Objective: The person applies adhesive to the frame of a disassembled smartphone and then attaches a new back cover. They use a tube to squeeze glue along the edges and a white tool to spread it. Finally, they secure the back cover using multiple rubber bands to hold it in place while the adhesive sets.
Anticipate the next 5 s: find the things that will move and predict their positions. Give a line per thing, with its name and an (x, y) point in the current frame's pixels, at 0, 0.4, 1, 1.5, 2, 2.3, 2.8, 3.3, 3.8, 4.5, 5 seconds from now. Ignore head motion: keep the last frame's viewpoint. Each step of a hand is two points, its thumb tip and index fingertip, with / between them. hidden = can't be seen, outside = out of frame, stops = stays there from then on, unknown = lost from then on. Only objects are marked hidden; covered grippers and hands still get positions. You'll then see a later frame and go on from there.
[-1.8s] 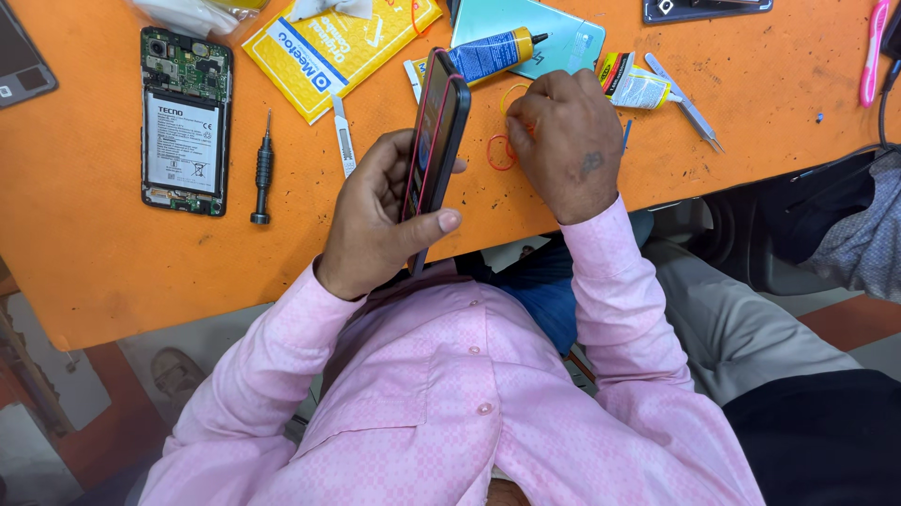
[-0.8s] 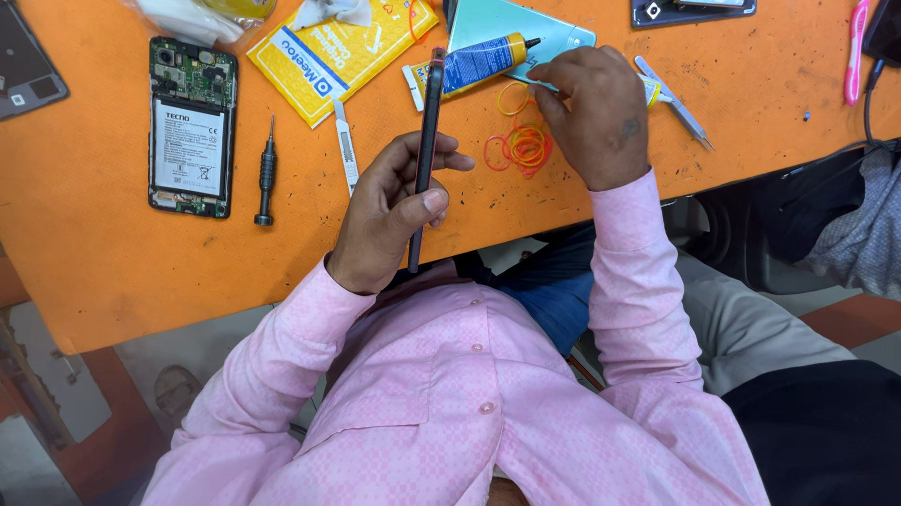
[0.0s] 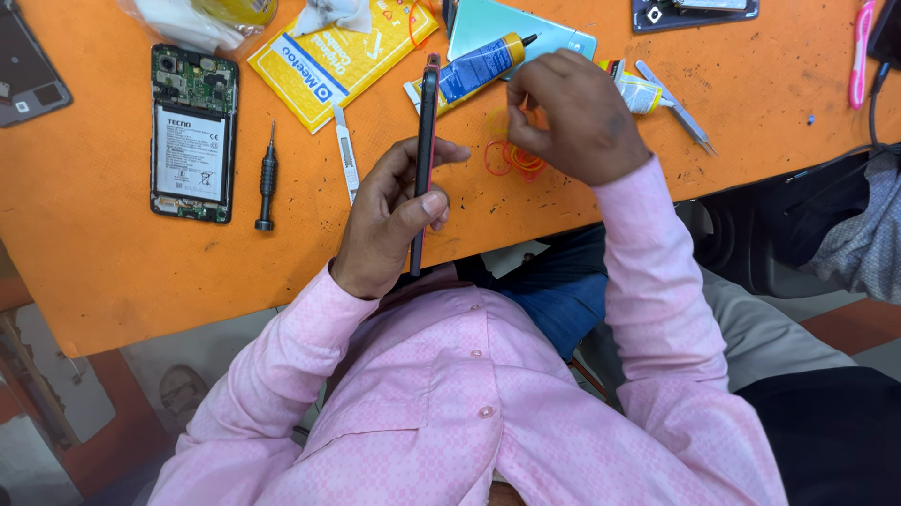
black smartphone: (424, 166) (446, 167) (474, 183) (504, 252) (384, 73) (488, 234) (408, 54) (472, 106) (453, 111) (457, 190) (436, 158)
yellow rubber band: (501, 153) (495, 186) (544, 219) (540, 233) (518, 168) (559, 147) (554, 176) (494, 169) (494, 175) (497, 222) (441, 166)
left hand: (437, 197)/(447, 148) (442, 192)/(485, 158) (481, 208)/(501, 174) (496, 281)/(515, 201) (428, 137)/(383, 64) (480, 246)/(507, 200) (456, 131)/(410, 42) (476, 147)/(484, 89) (482, 171)/(453, 77) (479, 204)/(497, 167) (462, 182)/(444, 105)
right hand: (514, 112)/(519, 101) (505, 167)/(510, 156) (561, 234)/(544, 209) (508, 289)/(518, 174) (681, 313)/(600, 90) (517, 144)/(499, 66) (661, 344)/(606, 214) (478, 224)/(458, 222) (521, 272)/(498, 261) (495, 226)/(484, 208) (573, 161)/(564, 146)

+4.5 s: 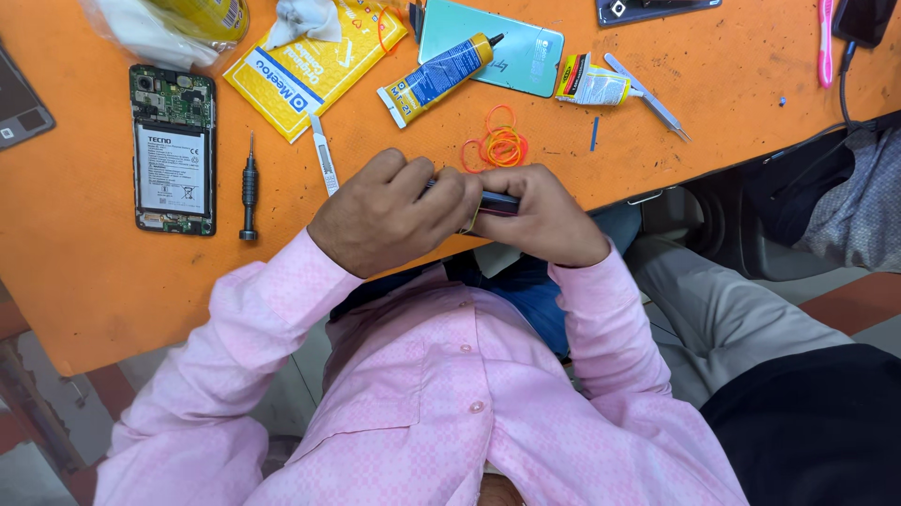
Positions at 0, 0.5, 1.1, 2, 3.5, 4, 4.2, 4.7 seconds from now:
black smartphone: (429, 194) (403, 163) (388, 186) (385, 184) (406, 209) (422, 142) (438, 225) (436, 218)
yellow rubber band: (466, 225) (403, 172) (399, 168) (384, 178) hidden (419, 155) (420, 157) (421, 162)
orange rubber band: hidden hidden hidden (591, 176) (476, 221) (487, 171) (520, 183) (515, 196)
left hand: (450, 207)/(464, 170) (427, 187)/(411, 110) (388, 172)/(410, 157) (354, 133)/(437, 127) (461, 229)/(452, 166) (463, 168)/(427, 93) (477, 233)/(492, 210) (472, 236)/(495, 200)
right hand: (471, 228)/(460, 210) (544, 161)/(535, 146) (488, 134)/(496, 127) (774, 199)/(728, 177) (498, 228)/(482, 196) (545, 181)/(527, 111) (485, 170)/(461, 147) (480, 171)/(473, 162)

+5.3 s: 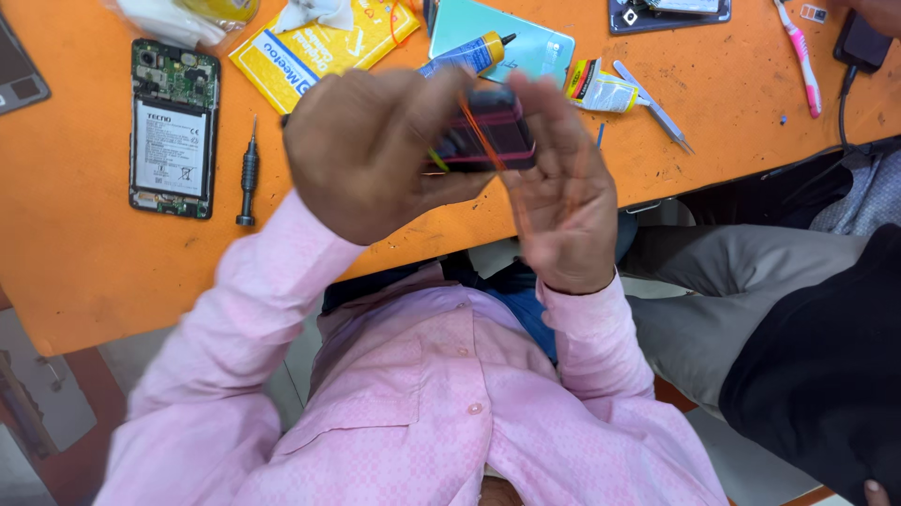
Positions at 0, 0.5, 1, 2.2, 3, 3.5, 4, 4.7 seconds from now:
black smartphone: (422, 135) (414, 173) (403, 143) (371, 205) (410, 216) (447, 192) (378, 115) (422, 217)
yellow rubber band: (438, 160) (424, 191) (412, 138) (358, 267) (394, 257) hidden hidden hidden
orange rubber band: (493, 155) (471, 177) (361, 99) (345, 290) (382, 289) hidden hidden hidden
pink rubber band: (477, 149) (477, 149) (477, 149) (477, 149) (500, 199) (547, 230) (454, 202) (504, 196)
left hand: (483, 151)/(456, 70) (459, 213)/(455, 138) (391, 110)/(366, 84) (396, 216)/(388, 152) (403, 181)/(454, 174) (486, 243)/(463, 155) (436, 165)/(384, 66) (472, 243)/(479, 200)
right hand: (540, 254)/(547, 95) (512, 234)/(490, 182) (442, 217)/(446, 169) (476, 175)/(478, 162) (578, 199)/(566, 212) (514, 297)/(543, 190) (513, 343)/(505, 314) (481, 228)/(469, 181)

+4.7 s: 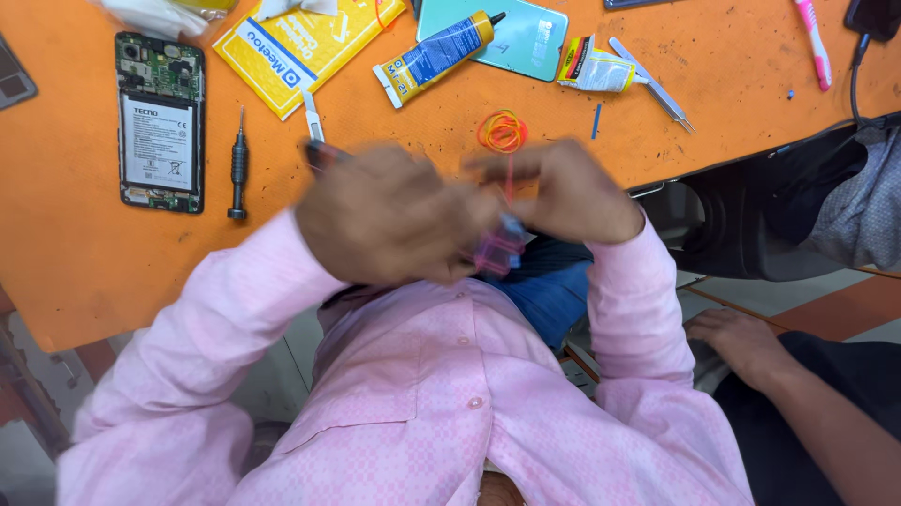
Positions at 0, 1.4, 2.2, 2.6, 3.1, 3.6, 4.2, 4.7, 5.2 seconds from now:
black smartphone: (422, 211) (411, 149) (411, 162) (415, 191) (428, 196) (427, 154) (430, 152) (443, 165) (441, 156)
yellow rubber band: hidden hidden hidden hidden (413, 211) (403, 184) (409, 183) (415, 199) (422, 218)
orange rubber band: hidden hidden (341, 142) hidden hidden hidden hidden (412, 247) (408, 244)
pink rubber band: (507, 190) (478, 184) (455, 187) (446, 189) (489, 177) (445, 101) (443, 102) (466, 100) (466, 89)
pink rubber band: hidden hidden hidden hidden hidden hidden (530, 136) (484, 198) (525, 222)
left hand: (474, 238)/(481, 193) (468, 204)/(449, 102) (470, 191)/(481, 151) (452, 236)/(435, 144) (435, 243)/(428, 148) (447, 207)/(424, 142) (446, 207)/(432, 138) (441, 197)/(472, 163) (445, 190)/(465, 154)
right hand: (483, 221)/(472, 172) (488, 241)/(478, 245) (467, 216)/(480, 197) (502, 197)/(471, 177) (514, 177)/(485, 185) (498, 165)/(510, 148) (537, 143)/(542, 140) (530, 189)/(535, 197) (546, 225)/(548, 208)

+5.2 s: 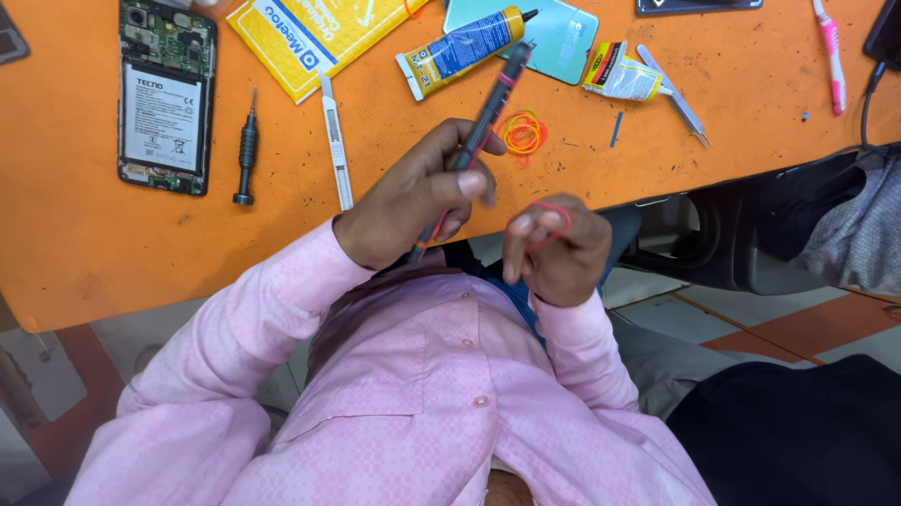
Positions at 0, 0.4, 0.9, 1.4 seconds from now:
black smartphone: (472, 148) (501, 218) (448, 84) (505, 182)
yellow rubber band: (448, 211) (457, 230) (403, 121) (465, 196)
pink rubber band: (505, 80) (574, 218) (510, 47) (573, 185)
pink rubber band: (549, 222) (628, 223) (490, 188) (609, 192)
left hand: (475, 184)/(493, 148) (488, 267)/(499, 152) (461, 163)/(429, 59) (483, 208)/(494, 133)
right hand: (570, 228)/(575, 210) (517, 304)/(642, 169) (544, 330)/(533, 276) (609, 199)/(578, 69)

